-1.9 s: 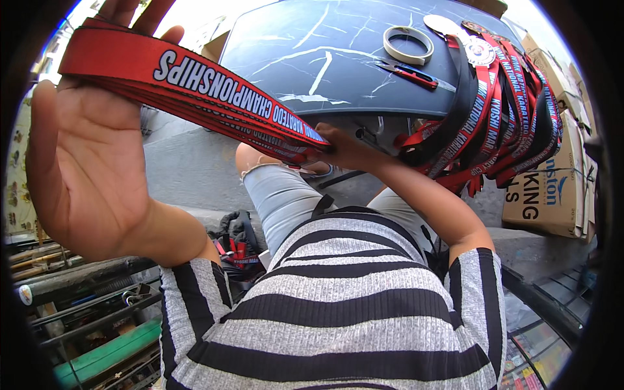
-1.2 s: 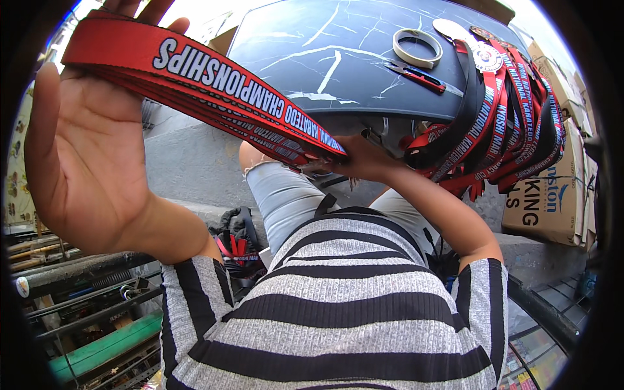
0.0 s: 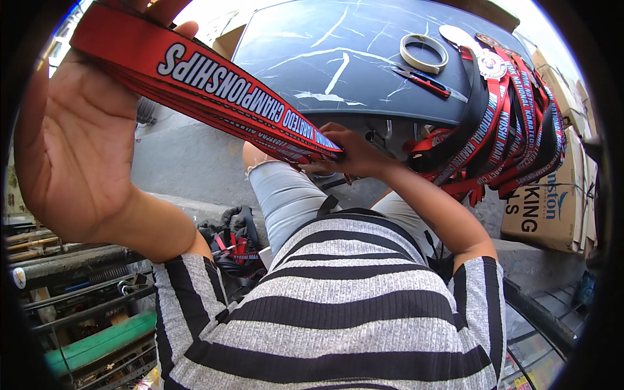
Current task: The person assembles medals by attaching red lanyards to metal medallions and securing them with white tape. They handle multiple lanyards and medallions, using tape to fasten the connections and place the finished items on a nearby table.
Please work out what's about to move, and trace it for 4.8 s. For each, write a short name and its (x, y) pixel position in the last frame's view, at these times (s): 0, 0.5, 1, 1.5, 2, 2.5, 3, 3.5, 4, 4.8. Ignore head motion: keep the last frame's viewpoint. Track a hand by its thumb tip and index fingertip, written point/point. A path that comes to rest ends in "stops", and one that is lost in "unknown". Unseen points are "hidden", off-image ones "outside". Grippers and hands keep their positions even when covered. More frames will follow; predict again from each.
bundle of red and black lanyards: (215, 90) (214, 92) (214, 83) (237, 75) (237, 73) (237, 74) (252, 77) (244, 95) (302, 77) (308, 74)
right hand: (323, 163)/(315, 146) (325, 163)/(321, 146) (316, 153)/(315, 143) (343, 146)/(341, 130) (316, 167)/(318, 146) (317, 155)/(314, 133) (306, 158)/(307, 143) (320, 159)/(318, 142) (327, 164)/(333, 148) (346, 143)/(345, 139)

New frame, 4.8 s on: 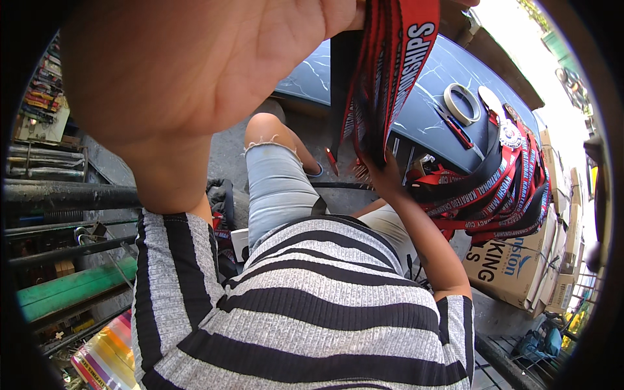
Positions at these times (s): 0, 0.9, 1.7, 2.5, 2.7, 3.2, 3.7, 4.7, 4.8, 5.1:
bundle of red and black lanyards: (382, 83) (370, 150) (371, 190) (371, 188) (370, 199) (362, 189) (380, 189) (320, 180) (310, 181) (271, 201)
left hand: outside (390, 189)/(387, 171) (358, 199)/(373, 176) (355, 200)/(368, 180) (361, 207)/(373, 187) (358, 206)/(366, 184) (372, 208)/(382, 189) (331, 183)/(352, 154) (327, 184)/(345, 152) (229, 272)/(202, 280)
right hand: (360, 153)/(359, 148) (347, 196)/(361, 143) (382, 208)/(383, 181) (377, 206)/(380, 175) (378, 218)/(379, 192) (369, 209)/(374, 179) (380, 209)/(391, 170) (349, 214)/(368, 153) (347, 212)/(365, 156) (320, 209)/(329, 157)

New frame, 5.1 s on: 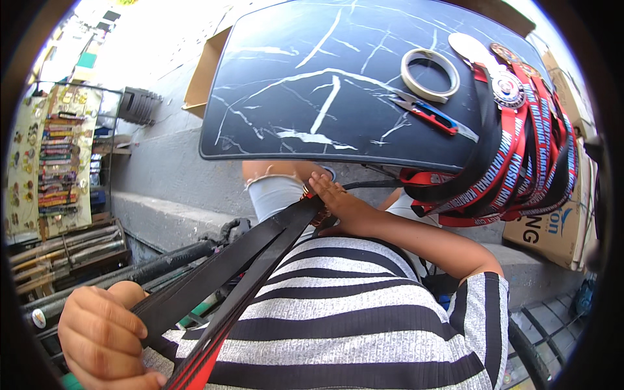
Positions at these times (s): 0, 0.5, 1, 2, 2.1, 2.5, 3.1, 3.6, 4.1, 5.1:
bundle of red and black lanyards: (234, 278) (166, 279) (136, 193) (167, 182) (168, 185) (224, 186) (331, 217) (350, 227) (361, 233) (316, 218)
left hand: (149, 377)/(149, 376) (42, 293)/(40, 273) (47, 260)/(38, 192) (101, 235)/(86, 181) (112, 237)/(99, 182) (209, 188)/(210, 156) (298, 199)/(293, 173) (316, 179)/(321, 177) (325, 185)/(331, 180) (248, 205)/(262, 206)
right hand: (321, 235)/(314, 181) (306, 240)/(293, 187) (272, 218)/(269, 207) (234, 219)/(225, 212) (234, 218)/(225, 212) (266, 228)/(247, 226) (389, 287)/(364, 274) (404, 303)/(385, 287) (424, 304)/(408, 290) (409, 271)/(396, 268)

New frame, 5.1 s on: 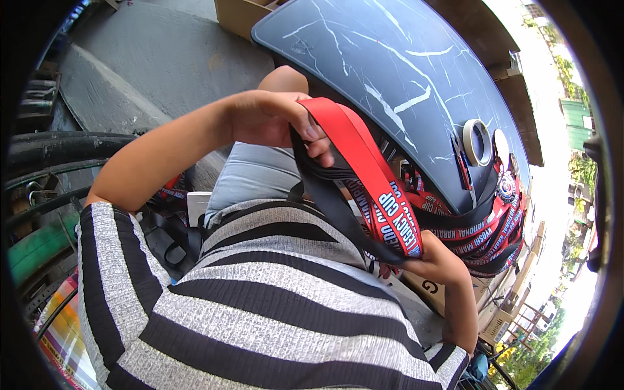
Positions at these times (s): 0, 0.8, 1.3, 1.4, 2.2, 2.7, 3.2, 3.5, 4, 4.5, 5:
bundle of red and black lanyards: (359, 185) (387, 230) (378, 200) (372, 190) (370, 184) (362, 187) (331, 169) (334, 174) (358, 193) (360, 208) (347, 222)
left hand: (309, 130)/(322, 142) (430, 316)/(440, 279) (375, 232)/(384, 200) (357, 208)/(372, 185) (358, 195)/(367, 175) (349, 192)/(363, 179) (324, 182)/(336, 166) (333, 185)/(340, 175) (352, 204)/(355, 188) (363, 215)/(354, 212) (350, 259)/(344, 255)
right hand: (396, 267)/(387, 260) (337, 207)/(331, 174) (366, 223)/(383, 190) (369, 218)/(382, 187) (378, 203)/(389, 184) (364, 201)/(373, 174) (339, 175)/(338, 161) (346, 181)/(345, 163) (363, 207)/(372, 185) (364, 226)/(369, 204) (360, 261)/(362, 243)

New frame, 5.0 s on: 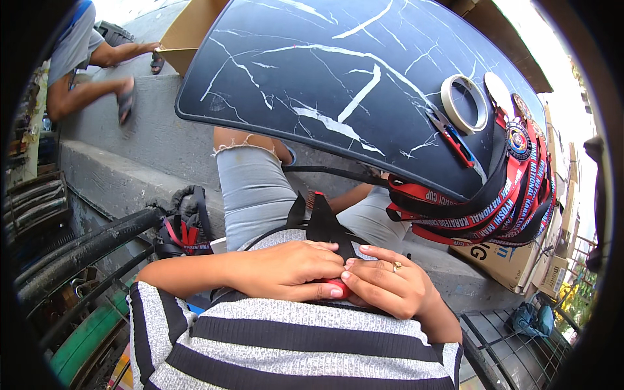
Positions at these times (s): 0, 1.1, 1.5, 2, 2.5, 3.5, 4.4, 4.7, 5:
bundle of red and black lanyards: (330, 255) (337, 213) (325, 228) (324, 235) (324, 231) (314, 260) stops
roll of white tape: (464, 103) (421, 274) (362, 239) (353, 235) (354, 234) (345, 270) stops
red and blue thread snips: (452, 139) (452, 139) (452, 139) (452, 139) (452, 139) (452, 139) (466, 149) (411, 233) (389, 256)
left hand: (338, 293)/(338, 286) (348, 255)/(354, 234) (339, 277)/(338, 251) (344, 275)/(333, 253) (342, 272)/(335, 254) (332, 305)/(318, 283) (330, 303)/(311, 284) (330, 303)/(313, 285) (329, 302)/(316, 287)
right hand: (352, 291)/(348, 275) (459, 270)/(437, 257) (411, 213)/(389, 202) (376, 237)/(383, 212) (380, 216)/(385, 212) (378, 131)/(389, 117) (465, 154)/(467, 139) (430, 232)/(421, 230) (403, 248)/(398, 260)

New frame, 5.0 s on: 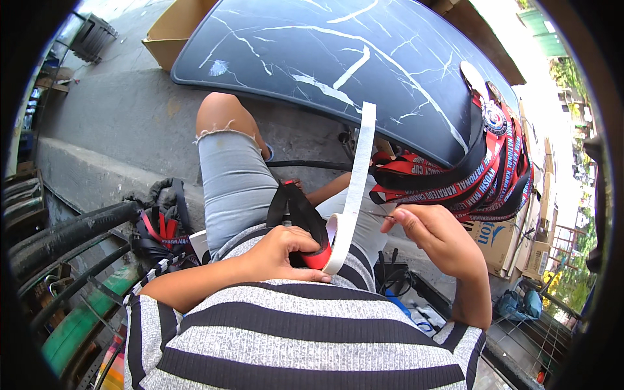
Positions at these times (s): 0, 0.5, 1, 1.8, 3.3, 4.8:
bundle of red and black lanyards: (304, 234) (304, 235) (305, 234) (314, 227) (314, 229) (301, 207)
roll of white tape: (335, 243) (337, 243) (341, 245) (346, 232) (348, 232) (467, 104)
red and blue thread snips: (388, 217) (367, 219) (383, 216) (430, 123) (396, 222) (443, 113)
strip of white tape: (363, 156) (363, 157) (362, 135) stops
left hand: (325, 281)/(309, 266) (324, 282)/(307, 267) (325, 285)/(310, 265) (333, 272)/(319, 257) (335, 268)/(318, 254) (314, 226)/(307, 222)
right hand: (400, 210)/(394, 229) (376, 219)/(379, 234) (358, 240)/(360, 227) (403, 118)/(405, 117) (412, 222)/(396, 226) (446, 151)/(455, 146)

